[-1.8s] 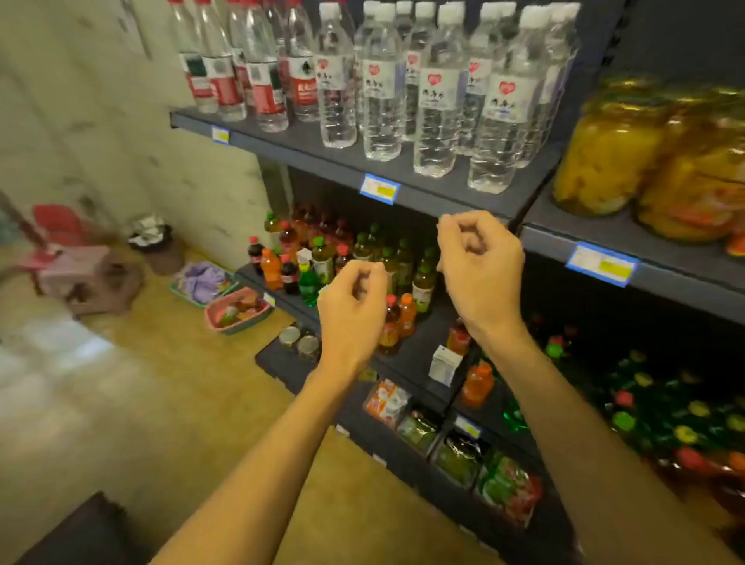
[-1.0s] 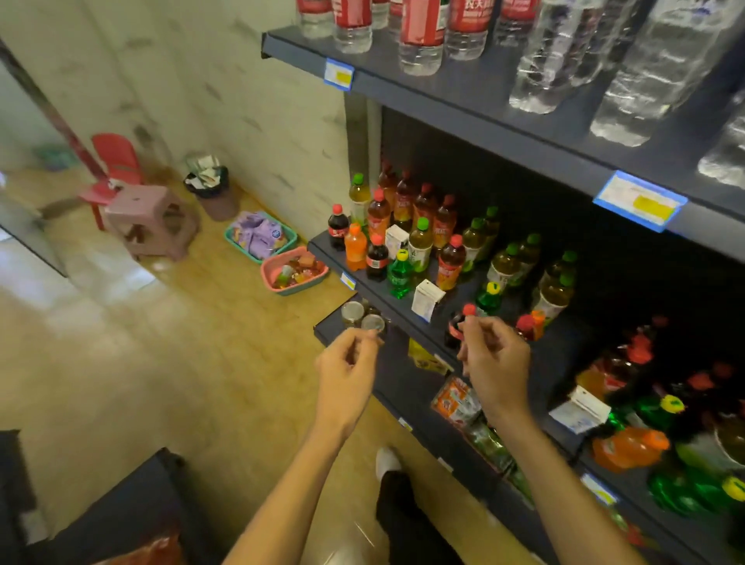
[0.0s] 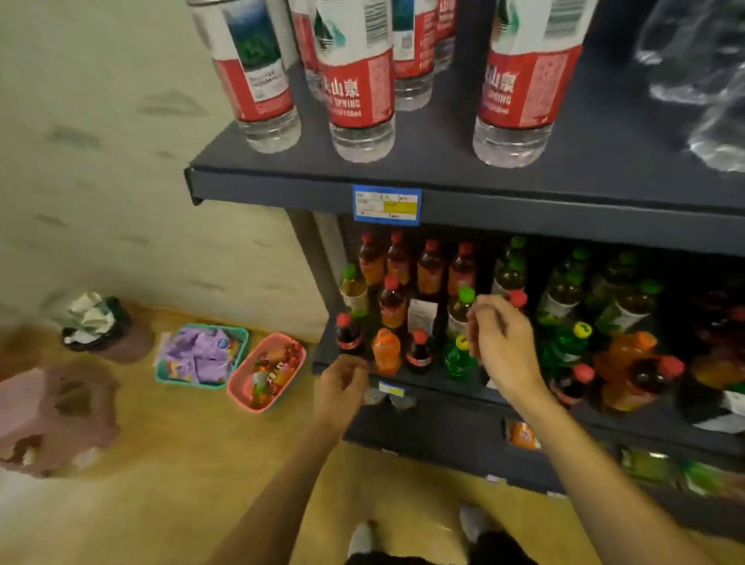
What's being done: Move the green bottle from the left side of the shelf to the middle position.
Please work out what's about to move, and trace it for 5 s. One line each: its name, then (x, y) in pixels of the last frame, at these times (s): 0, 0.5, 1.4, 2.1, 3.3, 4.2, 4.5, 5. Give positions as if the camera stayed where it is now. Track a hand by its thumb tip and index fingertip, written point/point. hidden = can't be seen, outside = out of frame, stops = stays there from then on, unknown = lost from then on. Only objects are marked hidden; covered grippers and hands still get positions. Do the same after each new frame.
green tea bottle with green cap: (354, 291) (354, 291) (360, 304) (312, 285) (536, 459) (604, 442) (630, 421) (653, 400)
brown iced tea bottle with red cap: (638, 383) (638, 383) (638, 383) (638, 383) (638, 383) (639, 391) (684, 435) outside
left hand: (358, 370)/(367, 371) (337, 372)/(338, 360) (360, 279)/(356, 263) (307, 273)/(304, 258) (594, 444)/(565, 425) (655, 419)/(629, 404) (679, 402)/(654, 389) (689, 385)/(678, 370)
right hand: (482, 302)/(470, 323) (450, 363)/(432, 378) (426, 273)/(414, 284) (375, 271)/(364, 282) (737, 392)/(711, 408) (649, 374)/(660, 364) (713, 415)/(727, 416) outside

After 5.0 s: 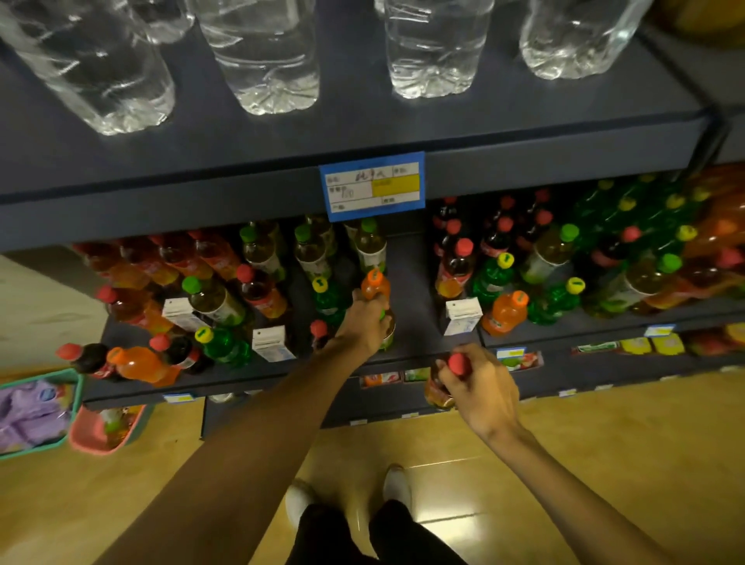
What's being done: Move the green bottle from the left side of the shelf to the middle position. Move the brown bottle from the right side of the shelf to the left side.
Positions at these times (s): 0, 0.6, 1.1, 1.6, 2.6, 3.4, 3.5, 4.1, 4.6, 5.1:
green tea bottle with green cap: (385, 330) (370, 327) stops
brown iced tea bottle with red cap: (443, 382) (410, 376) (291, 389) (37, 354) (81, 317) (99, 311) stops
small dark cola bottle with red label: (88, 359) (88, 359) (88, 359) (88, 359) (88, 359) (88, 359) (88, 359) (95, 356) (97, 374) (76, 447)
left hand: (385, 314)/(382, 301) (364, 328)/(368, 293) (241, 380)/(249, 374) outside outside outside outside (68, 366)/(78, 341) (57, 388)/(62, 363) (33, 410)/(36, 402)
right hand: (440, 361)/(453, 358) (403, 359)/(415, 353) (278, 351)/(293, 351) (15, 318)/(42, 330) (34, 301)/(58, 306) (9, 312)/(22, 311) (18, 322)/(29, 325) (98, 345)/(98, 344) (82, 342)/(84, 340) (110, 366)/(112, 367)

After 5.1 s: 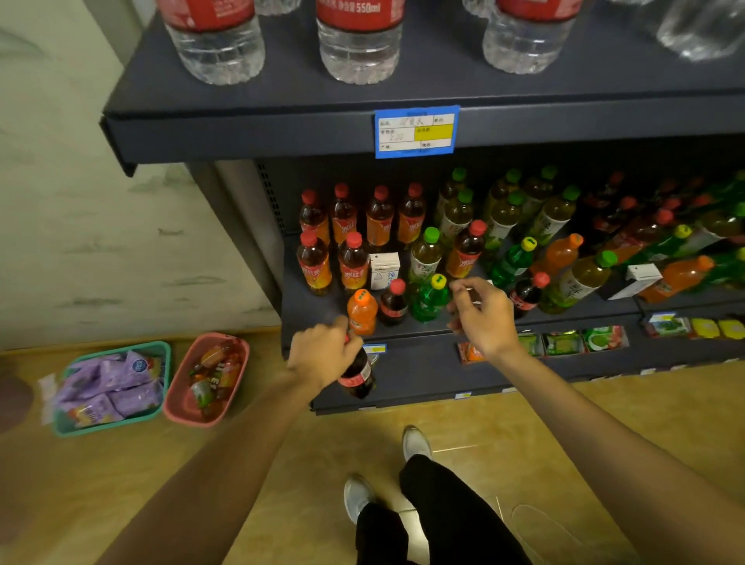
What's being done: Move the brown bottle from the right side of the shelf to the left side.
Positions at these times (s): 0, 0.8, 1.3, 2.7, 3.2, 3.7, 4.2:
small dark cola bottle with red label: (356, 373) (496, 344) (503, 310) (479, 291) (492, 264) (484, 257) (472, 260)
brown iced tea bottle with red cap: (464, 250) (464, 250) (464, 250) (535, 233) (610, 265) (600, 288) (588, 281)
left hand: (356, 329)/(342, 324) (505, 293)/(494, 304) (508, 270)/(505, 285) (492, 252)/(480, 277) (515, 243)/(504, 252) (503, 242)/(494, 250) (492, 248)/(481, 243)
right hand: (458, 285)/(450, 287) (592, 240)/(585, 243) (512, 220)/(509, 215) (563, 188)/(566, 193) (656, 213)/(661, 217) (641, 245)/(651, 253) (622, 242)/(637, 251)

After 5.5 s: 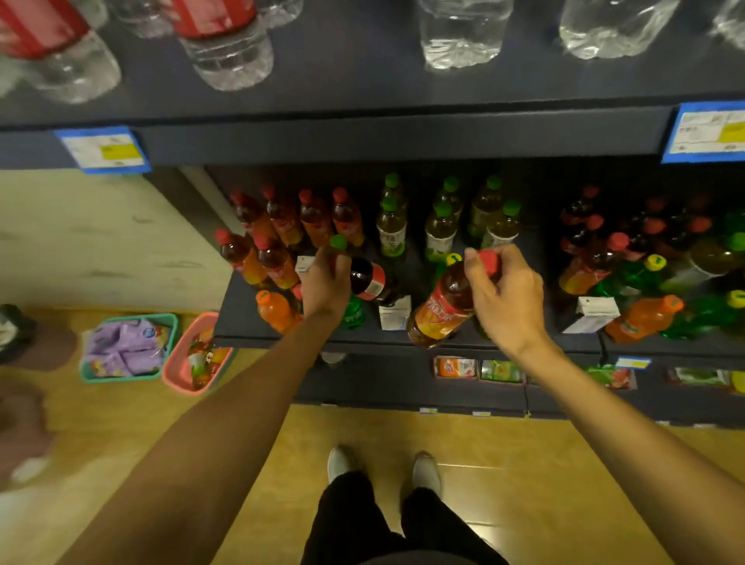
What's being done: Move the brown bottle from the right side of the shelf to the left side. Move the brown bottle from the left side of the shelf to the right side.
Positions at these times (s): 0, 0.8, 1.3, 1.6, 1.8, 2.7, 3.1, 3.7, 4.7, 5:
small dark cola bottle with red label: (368, 280) outside outside outside outside (421, 460) (721, 511) outside outside outside
brown iced tea bottle with red cap: (447, 304) (209, 300) (227, 299) (227, 301) (222, 300) (225, 294) stops
left hand: (339, 256)/(341, 257) (116, 351)/(124, 360) (85, 355)/(81, 364) (105, 336)/(108, 345) (124, 327)/(119, 336) (474, 401)/(452, 396) (681, 432)/(643, 420) (699, 336)/(664, 335) (681, 320)/(647, 320) (669, 318)/(632, 326)
right hand: (469, 253)/(478, 268) (163, 268)/(192, 262) (190, 284)/(209, 280) (190, 282)/(206, 278) (184, 275)/(199, 262) (575, 357)/(580, 351) outside outside (723, 253)/(712, 254) (656, 236)/(651, 225)

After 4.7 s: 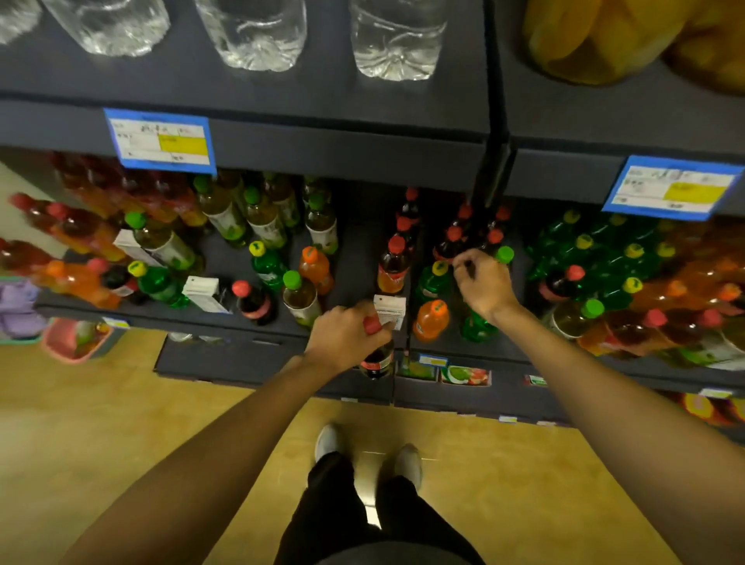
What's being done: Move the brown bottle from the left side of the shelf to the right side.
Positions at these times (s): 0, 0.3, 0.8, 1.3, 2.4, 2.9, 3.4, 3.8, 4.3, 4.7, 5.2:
small dark cola bottle with red label: (375, 353) (352, 353) (318, 328) (331, 277) (381, 257) (397, 280) (404, 275) stops
brown iced tea bottle with red cap: (393, 266) (393, 266) (390, 267) (395, 240) (501, 333) (483, 325) (489, 322) (459, 320) (268, 327) (79, 341) (79, 312)
left hand: (391, 324)/(371, 321) (368, 321)/(343, 326) (322, 290)/(300, 302) (329, 245)/(322, 249) (375, 254)/(388, 237) (394, 270)/(404, 262) (411, 267)/(415, 254) (367, 286)/(378, 269) (185, 335)/(192, 320) outside outside/(9, 323)
right hand: (459, 265)/(453, 265) (409, 243)/(416, 232) (381, 251)/(393, 242) (395, 204)/(415, 208) (519, 297)/(532, 293) (494, 294)/(508, 293) (495, 290)/(508, 290) (470, 279)/(477, 289) (207, 297)/(235, 294) outside/(29, 311) outside/(15, 282)

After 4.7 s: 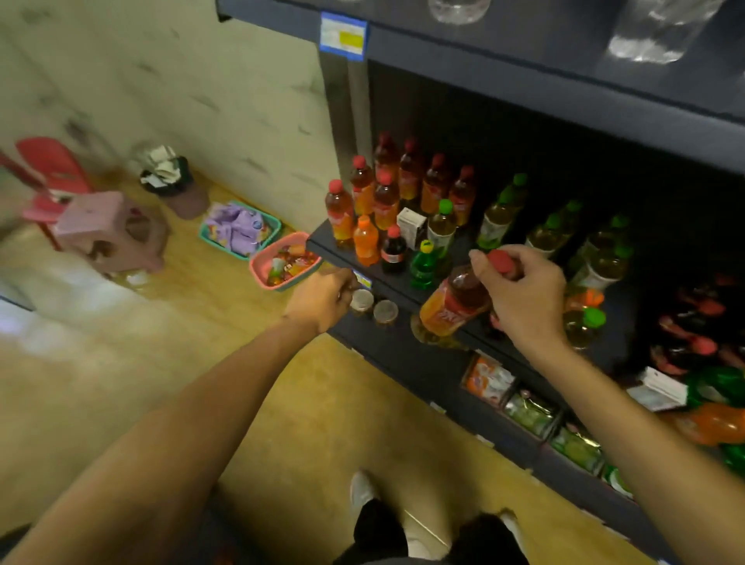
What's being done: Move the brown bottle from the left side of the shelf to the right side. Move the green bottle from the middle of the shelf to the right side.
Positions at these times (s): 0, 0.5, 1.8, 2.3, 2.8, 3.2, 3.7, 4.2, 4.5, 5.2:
brown iced tea bottle with red cap: (459, 299) (434, 274) (417, 244) (394, 239) stops
small dark cola bottle with red label: (393, 248) (393, 248) (369, 264) (328, 282) (334, 285) (334, 276) (374, 279) (479, 358) (554, 438) (653, 437)
left hand: (343, 294)/(350, 288) (346, 262)/(354, 255) (370, 262)/(370, 244) (330, 268)/(332, 255) (334, 271)/(332, 258) (332, 266)/(329, 252) (368, 269)/(377, 256) (488, 360)/(491, 341) (581, 454)/(574, 429) (698, 449)/(683, 425)
right hand: (475, 253)/(483, 266) (424, 225)/(434, 234) (411, 190)/(418, 204) (382, 205)/(394, 208) (381, 211)/(394, 217) (380, 203)/(402, 208) (438, 213)/(441, 230) (624, 361)/(605, 380) (740, 492)/(718, 511) outside

